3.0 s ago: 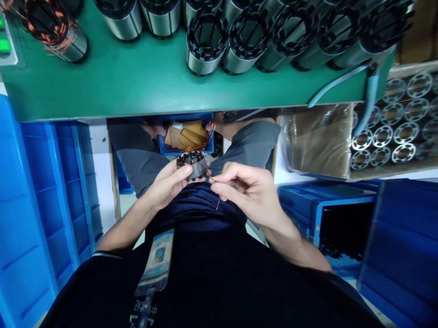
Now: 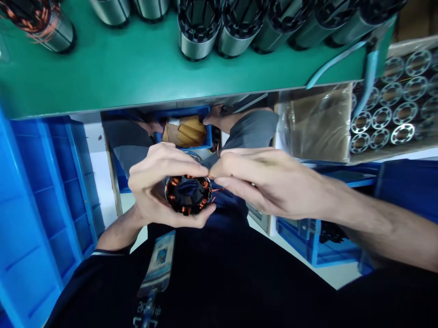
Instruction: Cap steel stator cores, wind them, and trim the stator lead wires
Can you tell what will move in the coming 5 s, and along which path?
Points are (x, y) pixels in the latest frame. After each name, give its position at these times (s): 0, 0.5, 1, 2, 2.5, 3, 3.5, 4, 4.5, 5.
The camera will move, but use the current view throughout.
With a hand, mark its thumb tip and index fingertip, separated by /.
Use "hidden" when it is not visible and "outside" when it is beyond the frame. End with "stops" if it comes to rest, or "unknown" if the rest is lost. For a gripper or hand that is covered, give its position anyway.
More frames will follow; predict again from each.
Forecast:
copper-wound steel stator: (188, 194) (204, 189) (211, 193) (171, 210) (115, 196) (119, 126) (154, 46) stops
copper-wound steel stator: (47, 24) (47, 24) (47, 24) (47, 24) (45, 29) (191, 176) (224, 158) (185, 173) (191, 172) (178, 159)
left hand: (217, 201)/(208, 171) (200, 214)/(199, 185) (221, 196)/(230, 189) (186, 219)/(182, 202) (110, 201)/(132, 189) (144, 136)/(112, 104) (198, 165)/(176, 88) (216, 209)/(199, 131) (221, 206)/(210, 125) (197, 180)/(190, 149)
right hand: (213, 180)/(221, 190) (218, 182)/(233, 196) unknown

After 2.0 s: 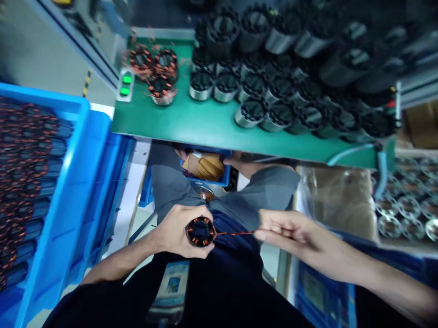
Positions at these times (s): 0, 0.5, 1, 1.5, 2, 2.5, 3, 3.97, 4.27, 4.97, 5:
copper-wound steel stator: (201, 231) (160, 203) (187, 155) (225, 117) stops
copper-wound steel stator: (162, 89) (161, 92) (231, 206) (256, 199) (227, 202) (232, 202) (222, 189) (225, 188) (226, 196) (230, 217) (231, 220)
left hand: (210, 245)/(209, 227) (156, 206)/(166, 202) (198, 165)/(186, 140) (234, 198)/(236, 144) (248, 241)/(250, 176) (255, 238)/(256, 173) (243, 210)/(230, 184) (238, 187)/(244, 185) unknown
right hand: (254, 235)/(281, 238) (157, 103)/(159, 100) (222, 208)/(230, 215) (247, 214)/(250, 209) (237, 252)/(272, 171) (259, 221)/(258, 196) (280, 230)/(266, 229) (239, 213)/(248, 216) (248, 215)/(256, 221) (256, 219)/(252, 214) (254, 221)/(253, 215)

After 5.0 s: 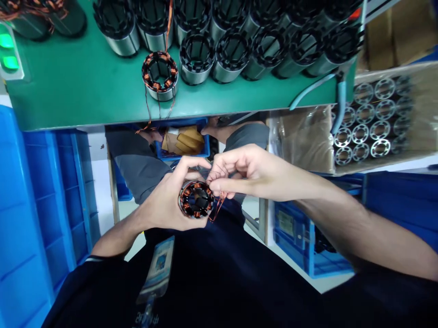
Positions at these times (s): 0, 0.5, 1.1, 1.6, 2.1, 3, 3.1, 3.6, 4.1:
copper-wound steel stator: (196, 199) (182, 186) (178, 183) (176, 180) (184, 194) (196, 206) (194, 204) (206, 193) (217, 191)
left hand: (208, 216)/(212, 170) (200, 191)/(195, 169) (208, 192)/(185, 165) (216, 207)/(184, 164) (207, 196)/(193, 174) (218, 213)/(211, 188) (219, 221)/(212, 185) (212, 222)/(208, 190) (218, 194)/(228, 185)
right hand: (210, 198)/(213, 189) (238, 161)/(238, 155) (211, 185)/(203, 186) (221, 184)/(210, 186) unknown

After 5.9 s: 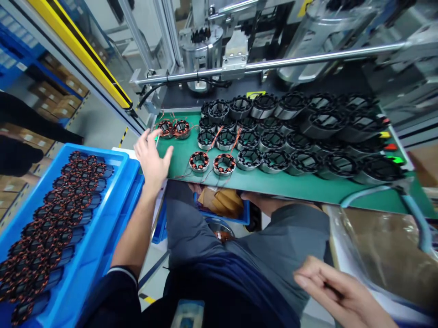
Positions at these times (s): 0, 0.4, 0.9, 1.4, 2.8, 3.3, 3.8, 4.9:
copper-wound steel stator: (166, 129) (161, 135) (200, 204) (238, 240) (217, 224) (237, 234) (232, 233) (230, 258)
left hand: (176, 147)/(166, 132) (170, 132)/(163, 137) (215, 221)/(202, 186) unknown
right hand: (289, 271)/(305, 292) (268, 283)/(287, 298) (247, 243)/(250, 251) (242, 255)/(229, 218) (277, 283)/(268, 272) (247, 268)/(258, 269) (251, 267)/(252, 268) (269, 258)/(284, 260)

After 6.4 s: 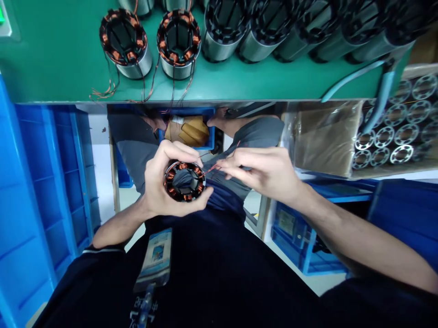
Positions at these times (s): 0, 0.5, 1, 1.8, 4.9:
copper-wound steel stator: (184, 181) (205, 195) (212, 191) (222, 186) (67, 41)
left hand: (215, 195)/(200, 164) (213, 190)/(218, 177) unknown
right hand: (224, 172)/(223, 175) (219, 178)/(200, 156) (234, 195)/(243, 208) (254, 194)/(249, 178) (220, 158)/(206, 129)

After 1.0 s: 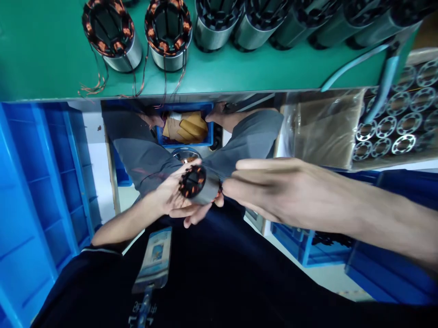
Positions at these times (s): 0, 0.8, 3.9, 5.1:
copper-wound steel stator: (207, 188) (217, 182) (47, 38) (47, 38)
right hand: (227, 190)/(237, 203) (247, 188)/(243, 173) (207, 153)/(189, 124) (241, 229)/(234, 229)

